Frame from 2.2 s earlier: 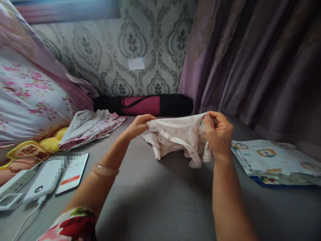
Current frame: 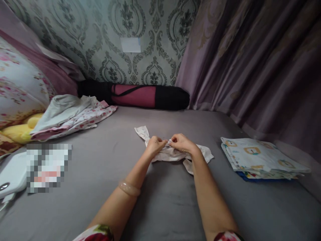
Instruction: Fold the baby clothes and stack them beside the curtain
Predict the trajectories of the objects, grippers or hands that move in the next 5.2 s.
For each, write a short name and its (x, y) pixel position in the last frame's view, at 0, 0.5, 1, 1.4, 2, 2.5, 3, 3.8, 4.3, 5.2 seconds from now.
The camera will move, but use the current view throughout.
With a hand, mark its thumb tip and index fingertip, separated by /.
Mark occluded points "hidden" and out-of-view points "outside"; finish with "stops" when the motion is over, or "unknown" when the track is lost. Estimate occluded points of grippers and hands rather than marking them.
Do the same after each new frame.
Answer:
white patterned long-sleeved baby shirt: (171, 153) (173, 150) (176, 150) (176, 151) (175, 152) (176, 151) (177, 148) (176, 148) (180, 145) (168, 136)
left hand: (167, 141)/(164, 148) (174, 136)/(171, 138) (175, 137)/(173, 139) (174, 139)/(172, 144) (174, 136)/(169, 140) (175, 138)/(170, 140) (175, 134)/(173, 139) (164, 134)/(162, 135) (164, 142)/(165, 138) (150, 113)/(147, 117)
right hand: (169, 143)/(172, 145) (173, 138)/(174, 139) (176, 137)/(175, 140) (175, 137)/(175, 138) (173, 138)/(173, 140) (175, 136)/(177, 138) (179, 135)/(179, 134) (188, 137)/(187, 136) (195, 132)/(193, 133) (185, 123)/(185, 124)

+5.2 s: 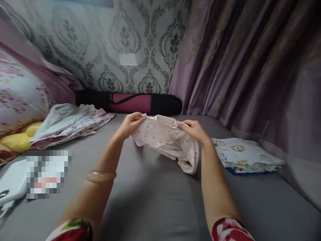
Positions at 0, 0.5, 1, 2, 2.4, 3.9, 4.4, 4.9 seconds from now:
white patterned long-sleeved baby shirt: (164, 137) (146, 139) (150, 140) (155, 120) (155, 114) (145, 162) (152, 168) (150, 156)
left hand: (147, 118)/(145, 121) (124, 111)/(121, 115) (133, 113)/(132, 117) (132, 92)/(134, 96) (133, 92)/(132, 93) unknown
right hand: (178, 125)/(178, 127) (172, 115)/(173, 117) (173, 117)/(172, 119) (178, 101)/(174, 102) (179, 95)/(177, 98) (208, 127)/(209, 106) (169, 137)/(167, 136) (165, 131)/(164, 131)

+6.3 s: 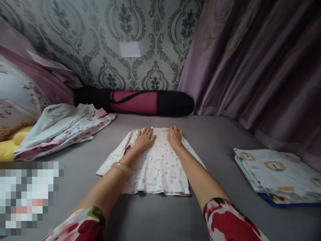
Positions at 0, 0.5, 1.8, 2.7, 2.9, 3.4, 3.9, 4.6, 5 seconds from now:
white patterned long-sleeved baby shirt: (157, 161) (159, 159) (153, 155) (153, 155) (153, 155) (152, 154) (152, 154) (156, 156) (155, 163)
left hand: (155, 136)/(152, 129) (155, 136)/(154, 129) (182, 142)/(180, 135) (186, 145)/(181, 136) (183, 142)/(180, 134) (179, 142)/(179, 135) (185, 145)/(179, 135) (147, 158)/(147, 151) (125, 179)/(123, 177)
right hand: (172, 132)/(170, 130) (198, 143)/(198, 148) (219, 147)/(218, 148) (220, 155)/(220, 153) (205, 147)/(201, 145) (182, 143)/(184, 137) (208, 150)/(214, 146) (214, 154)/(217, 147) (188, 187)/(188, 181)

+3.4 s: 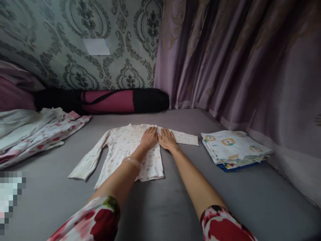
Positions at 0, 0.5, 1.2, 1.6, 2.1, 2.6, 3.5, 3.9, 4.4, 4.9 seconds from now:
left hand: (156, 134)/(157, 128) (162, 136)/(157, 129) (122, 153)/(123, 146) (100, 175)/(99, 175) (104, 178)/(101, 168) (96, 178)/(103, 171) (144, 175)/(142, 160) (144, 178)/(147, 163) (136, 173)/(142, 167) (130, 172)/(131, 172)
right hand: (159, 135)/(162, 130) (182, 138)/(187, 134) (185, 141)/(188, 134) (162, 171)/(162, 166) (161, 173)/(160, 167) (167, 174)/(162, 171) (139, 152)/(142, 143) (142, 133)/(146, 127) (140, 149)/(141, 139) (153, 176)/(149, 162)

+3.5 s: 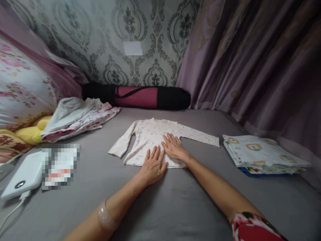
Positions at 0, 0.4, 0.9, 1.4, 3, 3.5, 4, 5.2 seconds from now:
left hand: (167, 163)/(164, 150) (166, 165)/(169, 154) (161, 159)/(165, 156) (156, 158)/(156, 158) (120, 146)/(119, 143) (104, 123)/(105, 121) (104, 127)/(104, 125) (138, 118)/(137, 117)
right hand: (162, 143)/(164, 136) (164, 127)/(167, 122) (163, 140)/(163, 133) (176, 165)/(171, 153) (124, 159)/(127, 148) (138, 148)/(142, 139) (135, 149)/(140, 138) (135, 148)/(142, 138)

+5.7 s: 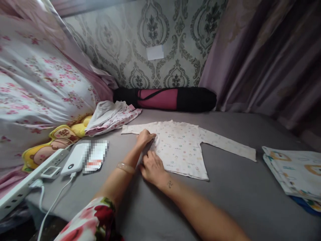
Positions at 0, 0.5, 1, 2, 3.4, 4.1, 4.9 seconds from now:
left hand: (155, 135)/(151, 140) (155, 135)/(152, 137) (154, 135)/(151, 136) (163, 153)/(161, 142) (161, 153)/(160, 143) (161, 153)/(160, 143) (166, 166)/(167, 151)
right hand: (141, 164)/(144, 161) (146, 164)/(145, 162) (145, 164)/(144, 164) (160, 135)/(160, 129) (179, 132)/(182, 126) (178, 146)/(179, 138) (194, 196)/(183, 184)

